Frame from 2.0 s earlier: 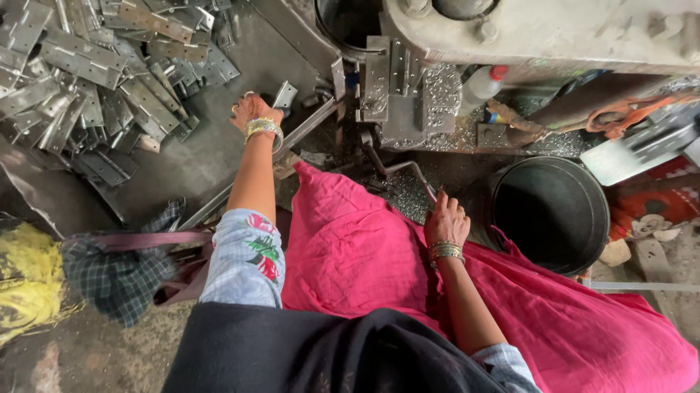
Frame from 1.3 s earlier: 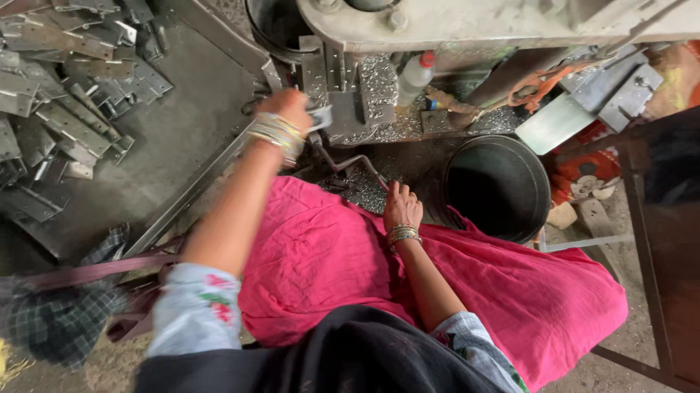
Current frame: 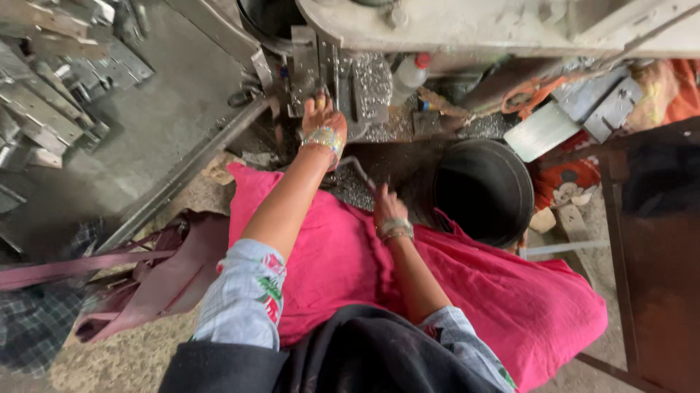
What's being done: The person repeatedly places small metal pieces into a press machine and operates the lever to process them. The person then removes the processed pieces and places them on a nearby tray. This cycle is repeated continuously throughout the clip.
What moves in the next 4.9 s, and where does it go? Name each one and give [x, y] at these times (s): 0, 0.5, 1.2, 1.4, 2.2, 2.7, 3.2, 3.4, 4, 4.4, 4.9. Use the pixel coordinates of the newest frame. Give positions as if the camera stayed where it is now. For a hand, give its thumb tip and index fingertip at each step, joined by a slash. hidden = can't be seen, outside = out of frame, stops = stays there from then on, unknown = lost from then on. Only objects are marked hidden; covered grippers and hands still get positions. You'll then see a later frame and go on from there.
steel hinge: [326, 87] [326, 84] [321, 86] [322, 79] [319, 85] [318, 64] [315, 55] [319, 53] [338, 115] [328, 101] [329, 98]
left hand: [336, 120]/[333, 116] [340, 119]/[333, 118] [331, 119]/[326, 118] [330, 121]/[325, 123] [326, 118]/[319, 119] [330, 102]/[325, 106] [321, 85]/[317, 86] [323, 82]/[321, 78] [335, 125]/[337, 111] [339, 123]/[336, 119] [334, 120]/[331, 116]

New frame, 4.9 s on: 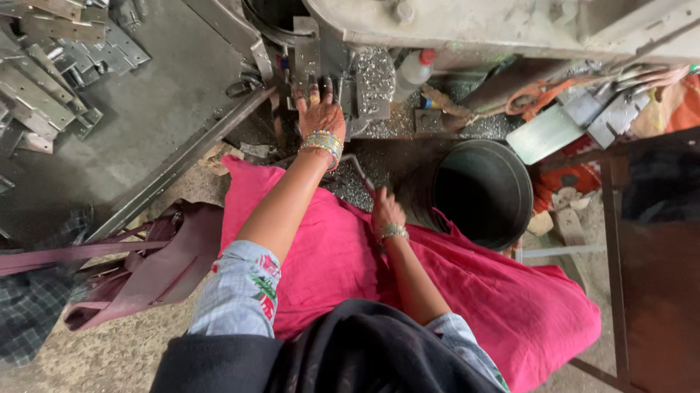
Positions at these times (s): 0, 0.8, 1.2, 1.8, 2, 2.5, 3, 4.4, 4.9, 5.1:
bent metal press lever: [355, 162] [351, 161] [351, 164] [349, 162] [352, 167] [354, 170] [344, 142] stops
steel hinge: [331, 92] [320, 86] [326, 79] [325, 68] [327, 67] [332, 58] stops
steel hinge: hidden hidden hidden hidden hidden hidden hidden [143, 63] [161, 66] [179, 77]
left hand: [336, 115]/[333, 111] [331, 122]/[325, 116] [331, 118]/[326, 113] [333, 107]/[330, 104] [333, 99]/[329, 99] [333, 83]/[331, 79] [194, 117]/[183, 109] [148, 88]/[145, 85] [139, 72]/[137, 46] [154, 92]/[149, 76]
right hand: [378, 200]/[383, 192] [378, 200]/[382, 192] [377, 202]/[381, 194] [376, 205]/[380, 195] [376, 204]/[380, 195] [375, 211]/[381, 200] [378, 168]/[388, 160] [379, 147]/[386, 148] [383, 151]/[390, 154] [383, 152]/[391, 157]

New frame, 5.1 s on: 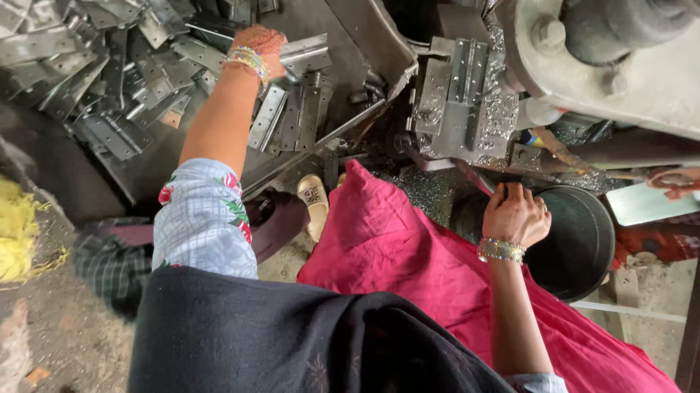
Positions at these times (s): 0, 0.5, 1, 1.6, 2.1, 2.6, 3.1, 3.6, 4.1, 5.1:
bent metal press lever: [462, 167] [467, 171] [470, 182] [470, 186] [468, 178] [440, 183] [436, 192] [436, 192] [437, 195] [427, 176]
steel hinge: [302, 56] [305, 116] [454, 122] [445, 135] [444, 114] [448, 106] [449, 104] [447, 102] [454, 106] [450, 65]
left hand: [274, 66]/[273, 48] [276, 125]/[277, 111] [447, 148]/[451, 132] [439, 162]/[436, 153] [444, 143]/[437, 140] [443, 140]/[442, 126] [446, 143]/[433, 141] [448, 148]/[437, 144] [449, 143]/[439, 141] [439, 99]/[436, 89]
right hand: [502, 184]/[508, 191] [492, 194]/[505, 194] [479, 199]/[496, 198] [477, 204]/[492, 201] [478, 203]/[494, 200] [455, 232]/[464, 219] [451, 241]/[468, 227] [445, 238]/[466, 226] [441, 236]/[462, 226] [432, 233]/[452, 221]

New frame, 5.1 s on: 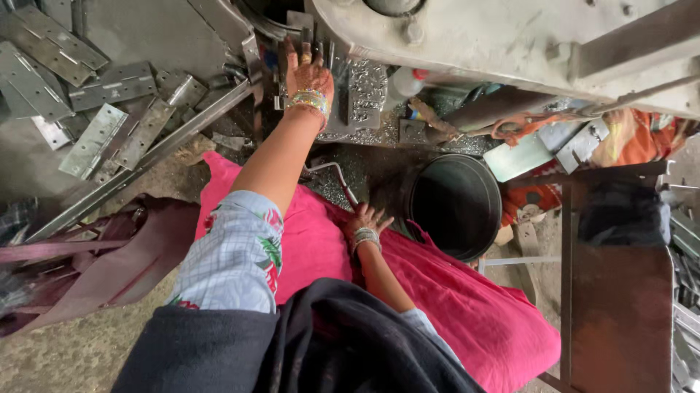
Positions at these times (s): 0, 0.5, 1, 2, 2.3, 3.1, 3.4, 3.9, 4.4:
bent metal press lever: [337, 168] [356, 186] [352, 178] [347, 173] [342, 175] [343, 168] stops
steel hinge: [324, 57] [335, 142] [334, 96] [328, 101] [326, 101] [324, 65] [331, 64] [325, 66] [337, 60]
steel hinge: [143, 133] [143, 133] [143, 133] [143, 133] [143, 133] [143, 133] [143, 133] [143, 133] [157, 162]
left hand: [322, 91]/[319, 82] [338, 162]/[334, 142] [349, 114]/[341, 115] [337, 126]/[330, 122] [330, 135]/[325, 131] [333, 113]/[327, 108] [332, 108]/[326, 108] [314, 113]/[312, 98] [163, 176]/[133, 154]
right hand: [351, 222]/[368, 207] [366, 223]/[386, 201] [360, 224]/[381, 200] [366, 221]/[378, 205] [361, 221]/[376, 210] [358, 219]/[375, 202] [354, 225]/[381, 205] [373, 221]/[382, 204] [363, 222]/[382, 203]

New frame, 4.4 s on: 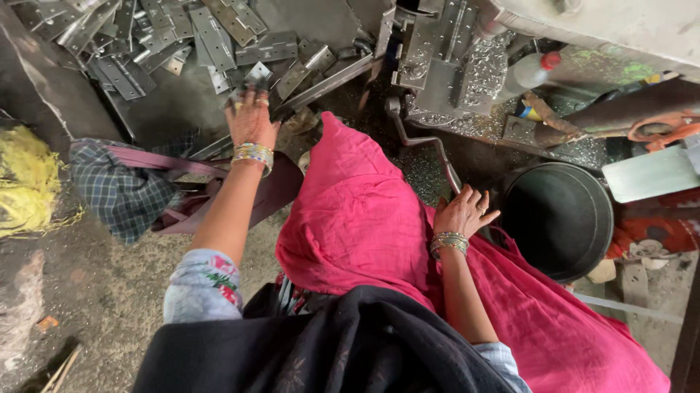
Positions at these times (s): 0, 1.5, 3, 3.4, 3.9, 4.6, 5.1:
steel hinge: [273, 104] [440, 57] [435, 62] [442, 59] [445, 44] [444, 35] [438, 34]
left hand: [274, 117]/[257, 93] [435, 90]/[433, 86] [428, 92]/[424, 87] [434, 97]/[427, 95] [439, 79]/[436, 76] [432, 72]/[437, 56] [430, 72]/[429, 63]
right hand: [441, 200]/[466, 185] [441, 201]/[462, 194] [436, 199]/[457, 188] [427, 203]/[451, 195] [421, 195]/[455, 182] [425, 192]/[460, 168] [434, 198]/[459, 176]

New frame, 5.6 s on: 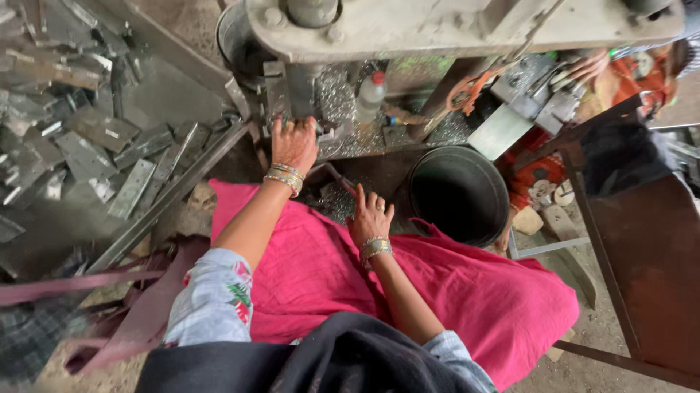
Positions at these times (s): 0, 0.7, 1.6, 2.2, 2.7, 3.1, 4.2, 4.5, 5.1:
steel hinge: [317, 129] [305, 121] [299, 110] [301, 97] [302, 90] [302, 85] [299, 85] [299, 85] hidden
shiny steel hinge: [131, 189] [131, 189] [131, 189] [131, 189] [131, 189] [131, 189] [213, 118] [328, 129] [302, 119]
left hand: [313, 133]/[310, 122] [313, 145]/[310, 142] [308, 142]/[305, 141] [308, 130]/[305, 130] [306, 121]/[300, 116] [309, 120]/[306, 109] [198, 134]/[198, 126] [309, 139]/[315, 129] [310, 146]/[304, 142]
right hand: [347, 220]/[361, 184] [344, 219]/[362, 183] [342, 225]/[366, 204] [341, 219]/[363, 193] [342, 218]/[362, 190] [357, 224]/[364, 199] [350, 211]/[359, 183] [351, 211]/[356, 181] [339, 203]/[356, 174]

